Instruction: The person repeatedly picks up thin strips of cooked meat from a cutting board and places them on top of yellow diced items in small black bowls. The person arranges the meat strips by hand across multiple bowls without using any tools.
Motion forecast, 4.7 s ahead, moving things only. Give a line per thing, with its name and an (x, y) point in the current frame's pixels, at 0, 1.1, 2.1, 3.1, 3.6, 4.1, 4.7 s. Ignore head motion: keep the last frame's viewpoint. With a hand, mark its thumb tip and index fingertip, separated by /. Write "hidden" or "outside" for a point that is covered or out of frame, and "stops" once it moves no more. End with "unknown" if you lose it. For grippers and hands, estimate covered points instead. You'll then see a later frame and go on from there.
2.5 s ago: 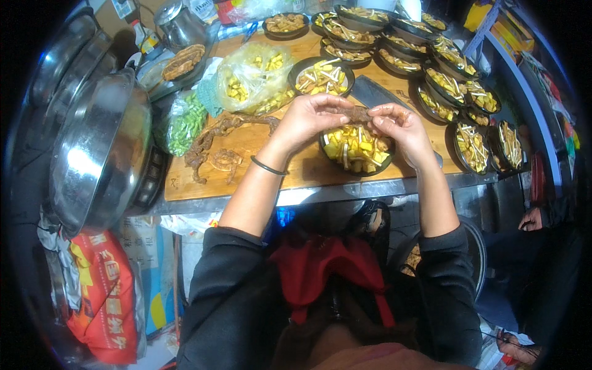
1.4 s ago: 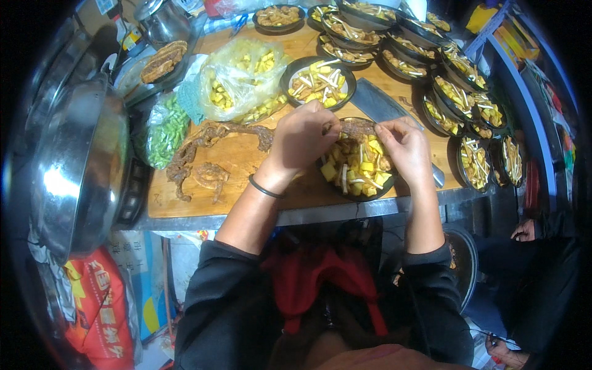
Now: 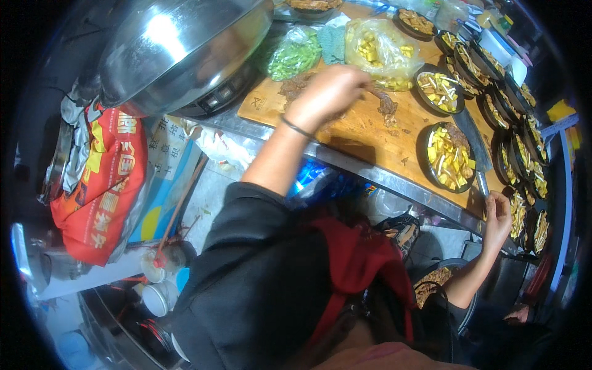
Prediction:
light brown pork belly slice: hidden (448, 151) (452, 146) (454, 146) (452, 140) stops
left hand: (364, 94)/(368, 91) (442, 144)/(443, 137) (443, 129)/(442, 125) (440, 116)/(441, 114) (419, 86)/(423, 81) (388, 86)/(389, 81) (364, 58)/(360, 57)
right hand: (491, 197)/(490, 195) (459, 156)/(460, 150) (463, 148)/(464, 143) (476, 152)/(476, 148) (465, 144)/(464, 137) (473, 157)/(473, 150) (469, 160)/(468, 152)

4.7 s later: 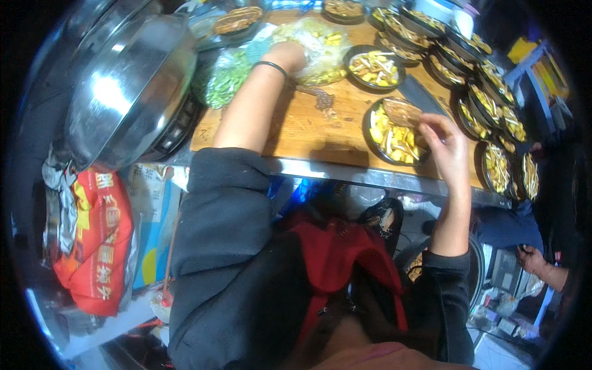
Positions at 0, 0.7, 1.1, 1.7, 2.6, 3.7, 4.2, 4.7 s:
light brown pork belly slice: (402, 113) (401, 108) (400, 106) (395, 103) (393, 100) (394, 108) (398, 104) (397, 102)
yellow potato chunks: hidden hidden (354, 90) (380, 113) (387, 108) hidden hidden hidden
left hand: (295, 61)/(293, 61) (287, 56)/(288, 50) (361, 82)/(360, 74) (376, 116)/(383, 107) (385, 105)/(388, 97) (290, 63)/(293, 61) (290, 53)/(288, 51) (392, 116)/(388, 110)
right hand: (423, 128)/(420, 120) (397, 116)/(397, 105) (401, 110)/(406, 109) (405, 107)/(409, 104) (402, 109)/(404, 102) (397, 115)/(401, 107) (409, 108)/(407, 99) (403, 108)/(408, 108)

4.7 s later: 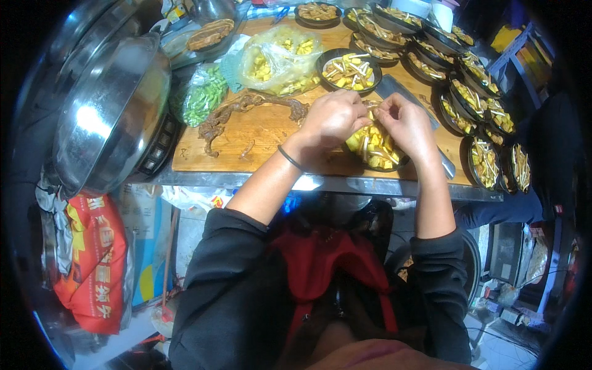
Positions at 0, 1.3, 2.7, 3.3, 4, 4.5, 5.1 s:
light brown pork belly slice: (374, 105) (371, 108) (372, 109) (372, 110) (378, 120) stops
left hand: (368, 121)/(364, 114) (328, 89)/(327, 83) (365, 118)/(364, 115) (362, 116)/(360, 111) (362, 112)/(357, 105) (358, 110)/(356, 106) (355, 109)/(352, 104)
right hand: (379, 111)/(385, 110) (377, 112)/(382, 113) (378, 115)/(380, 114) (373, 121)/(378, 119) (398, 125)/(399, 120) (399, 115)/(399, 114) (392, 114)/(395, 118)

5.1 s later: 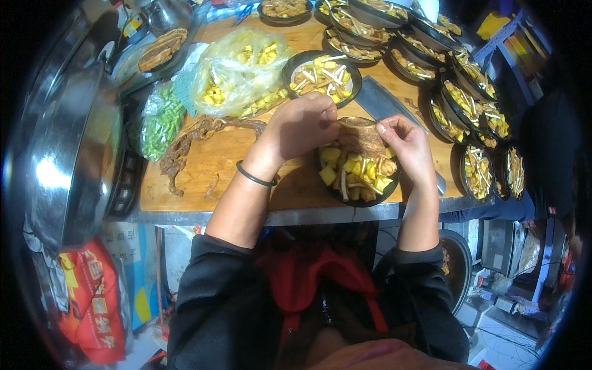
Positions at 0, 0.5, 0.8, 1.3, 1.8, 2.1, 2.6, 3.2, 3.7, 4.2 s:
light brown pork belly slice: (360, 138) (360, 139) (361, 138) (367, 140) (362, 138) (362, 139) (359, 137) (359, 137) (372, 140) hidden
left hand: (331, 127)/(327, 122) (332, 124)/(332, 119) (331, 118)/(331, 115) (342, 132)/(344, 123) (337, 125)/(337, 119) (334, 125)/(331, 123) (332, 126)/(331, 123) (335, 126)/(337, 122) (355, 146)/(355, 140) (364, 152)/(361, 143)
right hand: (375, 128)/(378, 131) (379, 131)/(380, 129) (388, 131)/(388, 128) (387, 139)/(389, 132) (378, 133)/(382, 131) (376, 134)/(381, 132) (374, 134)/(382, 135) (374, 135)/(376, 129) (386, 143)/(387, 136) (387, 129)/(389, 124)

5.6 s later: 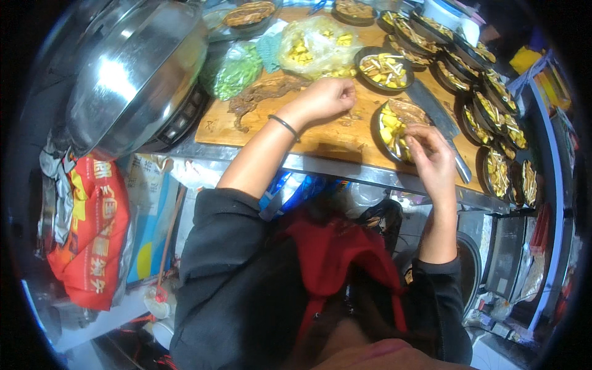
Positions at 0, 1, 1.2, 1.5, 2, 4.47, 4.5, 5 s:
small brown meat scrap: hidden (408, 113) (305, 107) (305, 107) (305, 107) (304, 108) (305, 107) hidden
left hand: (349, 103)/(348, 103) (411, 117)/(414, 108) (416, 139)/(414, 134) (420, 129)/(420, 125) (415, 121)/(418, 117) (302, 123)/(305, 116) (302, 119)/(305, 111) (334, 119)/(332, 109)
right hand: (410, 140)/(409, 132) (414, 120)/(417, 113) (426, 135)/(427, 130) (435, 129)/(436, 124) (430, 119)/(433, 112) (431, 128)/(431, 119) (432, 128)/(431, 119) (426, 129)/(426, 119)

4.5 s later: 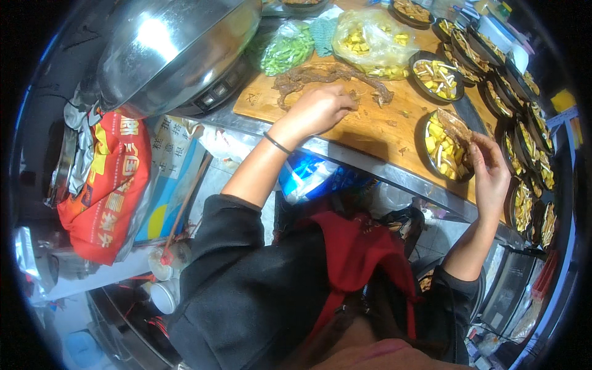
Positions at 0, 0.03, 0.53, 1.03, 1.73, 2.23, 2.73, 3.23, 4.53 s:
light brown pork belly slice: (453, 125) (454, 125) (454, 125) (461, 133) (460, 135) (460, 136) (462, 137) (454, 132) (458, 134)
left hand: (347, 113)/(351, 107) (348, 109)/(352, 102) (379, 116)/(379, 105) (456, 122)/(454, 119) (453, 142)/(454, 138) (454, 143)/(454, 138) (454, 143)/(454, 139) (398, 68)/(402, 62) (452, 129)/(453, 112)
right hand: (473, 147)/(474, 138) (473, 147)/(474, 138) (468, 147)/(470, 137) (478, 135)/(479, 118) (469, 132)/(467, 127) (468, 132)/(467, 129) (477, 139)/(472, 131) (480, 147)/(478, 139) (469, 143)/(473, 133)

